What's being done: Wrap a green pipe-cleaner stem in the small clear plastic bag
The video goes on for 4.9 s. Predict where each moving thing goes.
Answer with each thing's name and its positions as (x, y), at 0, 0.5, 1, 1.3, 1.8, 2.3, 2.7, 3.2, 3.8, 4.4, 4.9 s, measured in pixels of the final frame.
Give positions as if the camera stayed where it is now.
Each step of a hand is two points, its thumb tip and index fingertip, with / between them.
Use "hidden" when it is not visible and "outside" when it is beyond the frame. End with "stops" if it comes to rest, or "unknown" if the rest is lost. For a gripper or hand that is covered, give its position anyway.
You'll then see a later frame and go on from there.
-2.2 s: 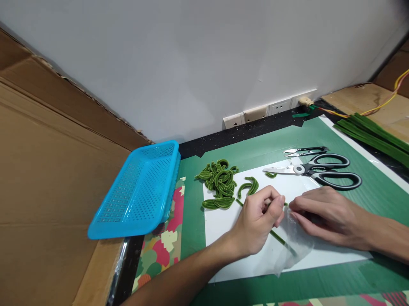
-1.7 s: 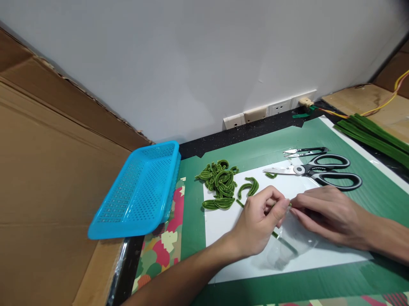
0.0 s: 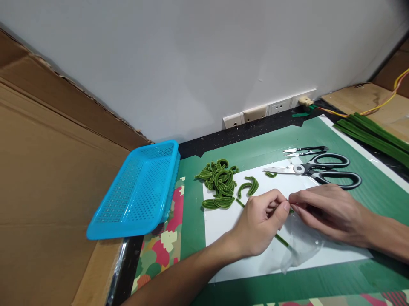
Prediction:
left hand: (296, 209)/(286, 217) (296, 210)/(287, 217) (296, 210)/(286, 218) (296, 211)/(286, 219) (293, 205)/(287, 216) (291, 201)/(287, 214) (291, 201)/(287, 215) (293, 204)/(287, 216) stops
right hand: (296, 207)/(291, 210) (296, 206)/(292, 211) (296, 207)/(292, 211) (296, 207)/(293, 212) (297, 207)/(295, 212) (295, 206)/(291, 212) (296, 206)/(297, 215) (296, 208)/(293, 214) (295, 208)/(295, 215) (294, 209)/(299, 218) (294, 209)/(303, 219)

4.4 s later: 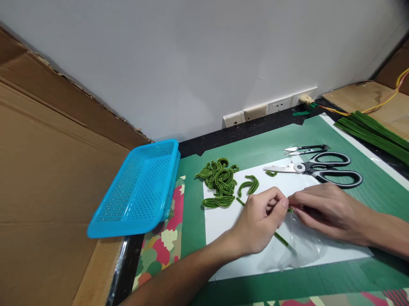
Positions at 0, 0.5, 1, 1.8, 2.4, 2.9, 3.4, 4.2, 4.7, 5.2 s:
short green pipe-cleaner piece: (289, 209) (289, 209) (290, 209) (290, 210) (291, 210) (291, 210) (290, 210) (288, 210) (285, 207) (282, 198)
left hand: (295, 204)/(286, 215) (293, 203)/(285, 214) (293, 204)/(285, 214) (294, 206)/(286, 215) (294, 206)/(286, 215) (297, 205)/(286, 215) (296, 204)/(286, 216) (294, 201)/(289, 212) (287, 196)/(285, 194) (293, 200)/(290, 197)

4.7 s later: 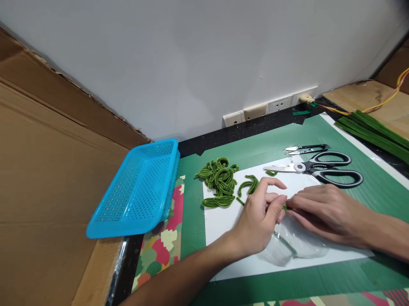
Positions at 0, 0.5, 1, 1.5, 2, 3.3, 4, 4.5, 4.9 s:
short green pipe-cleaner piece: (285, 207) (282, 198) (284, 199) (287, 201) (286, 202) stops
left hand: (287, 196)/(285, 194) (294, 200)/(290, 197) (295, 202)/(291, 211) (297, 206)/(287, 219) (299, 206)/(293, 215) (297, 206)/(289, 218) stops
right hand: (292, 211)/(293, 217) (297, 203)/(299, 210) (298, 202)/(300, 210) (298, 202)/(299, 211) (298, 203)/(300, 211) (296, 205)/(302, 215) (296, 205)/(304, 216) stops

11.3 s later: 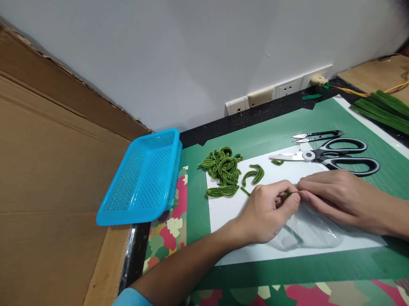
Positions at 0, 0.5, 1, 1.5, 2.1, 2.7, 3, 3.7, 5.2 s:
short green pipe-cleaner piece: (290, 194) (291, 194) (291, 194) (291, 194) (293, 192) (297, 190) (298, 190) (297, 191) (292, 194)
right hand: (302, 197)/(312, 206) (302, 197)/(312, 206) (302, 198)/(314, 207) (302, 197)/(312, 206) (303, 193)/(311, 201) (306, 193)/(308, 199) (306, 191)/(309, 200) (304, 193)/(311, 204) (303, 196)/(312, 205)

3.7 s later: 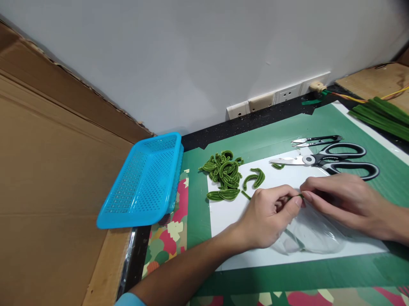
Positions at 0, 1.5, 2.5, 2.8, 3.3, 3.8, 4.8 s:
left hand: (306, 200)/(300, 212) (309, 207)/(298, 213) (308, 207)/(298, 213) (309, 207)/(298, 213) (310, 208)/(299, 213) (311, 207)/(300, 214) (307, 204)/(299, 213)

